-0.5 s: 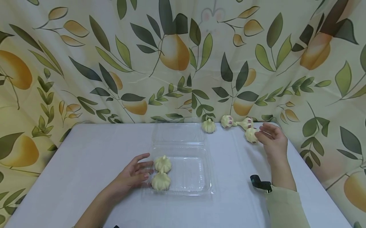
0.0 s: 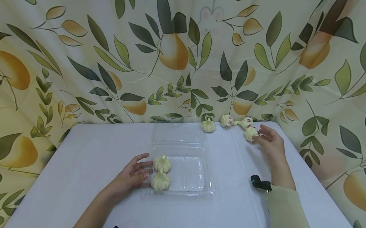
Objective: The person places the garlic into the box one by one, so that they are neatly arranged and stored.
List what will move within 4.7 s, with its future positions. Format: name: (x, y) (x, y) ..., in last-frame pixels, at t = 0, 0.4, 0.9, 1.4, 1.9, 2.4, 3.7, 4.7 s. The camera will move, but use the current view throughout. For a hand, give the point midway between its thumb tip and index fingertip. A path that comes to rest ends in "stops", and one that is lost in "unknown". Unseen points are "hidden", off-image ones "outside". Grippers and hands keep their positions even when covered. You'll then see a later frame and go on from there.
white garlic bulb: (251, 134) (249, 135) (239, 140) (238, 143) (240, 139) (243, 136) (234, 132) (229, 132)
right hand: (262, 129) (258, 131) (246, 139) (246, 142) (246, 139) (248, 133) (239, 131) (234, 131)

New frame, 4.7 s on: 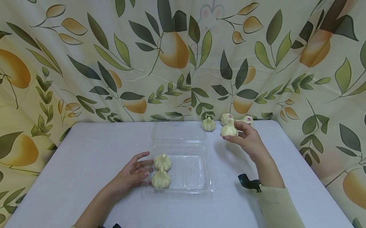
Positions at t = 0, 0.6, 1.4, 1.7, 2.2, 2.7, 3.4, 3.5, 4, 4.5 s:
white garlic bulb: (229, 130) (226, 131) (221, 132) (220, 132) (218, 133) (216, 134) (212, 136) (212, 136) (209, 138) (206, 140)
right hand: (234, 130) (231, 130) (226, 131) (225, 131) (223, 133) (221, 134) (217, 135) (216, 136) (214, 138) (211, 140)

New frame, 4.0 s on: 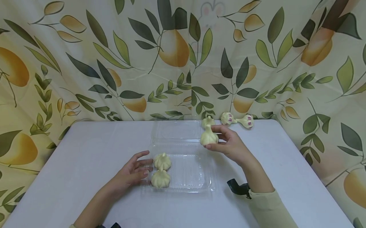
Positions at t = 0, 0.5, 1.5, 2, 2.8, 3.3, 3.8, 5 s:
white garlic bulb: (209, 137) (206, 140) (200, 145) (197, 149) (187, 158) (184, 163) (181, 166) (179, 178)
right hand: (214, 137) (211, 139) (205, 144) (201, 150) (191, 159) (187, 164) (184, 167) (182, 179)

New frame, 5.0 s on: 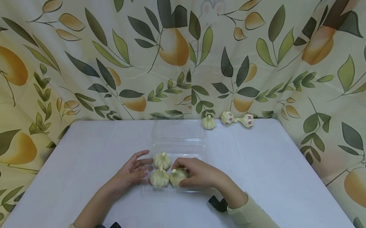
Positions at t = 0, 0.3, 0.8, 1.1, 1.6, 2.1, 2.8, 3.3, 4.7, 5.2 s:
right hand: (182, 178) (181, 177) (181, 175) (184, 176) (187, 174) (185, 173) (186, 169) (199, 153) (224, 129) (225, 124)

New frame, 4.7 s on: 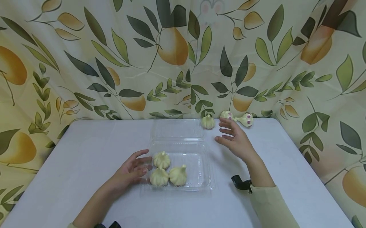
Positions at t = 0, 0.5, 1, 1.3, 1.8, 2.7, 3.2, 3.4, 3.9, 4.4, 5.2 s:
white garlic bulb: (208, 122) (208, 122) (208, 122) (208, 122) (208, 121) (209, 122) (213, 124) (212, 126) (211, 127) (208, 127) (200, 130)
right hand: (223, 128) (224, 124) (219, 119) (217, 117) (213, 118) (214, 121) (218, 122) (218, 124) (215, 126) (213, 126) (205, 129)

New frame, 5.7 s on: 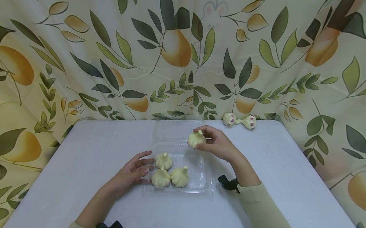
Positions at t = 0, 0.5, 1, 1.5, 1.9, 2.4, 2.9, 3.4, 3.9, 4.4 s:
white garlic bulb: (197, 140) (192, 147) (194, 149) (192, 154) (191, 157) (187, 161) (187, 162) (180, 158) stops
right hand: (201, 139) (196, 146) (198, 149) (198, 154) (197, 158) (194, 160) (196, 155) (193, 155) (207, 140) (224, 127)

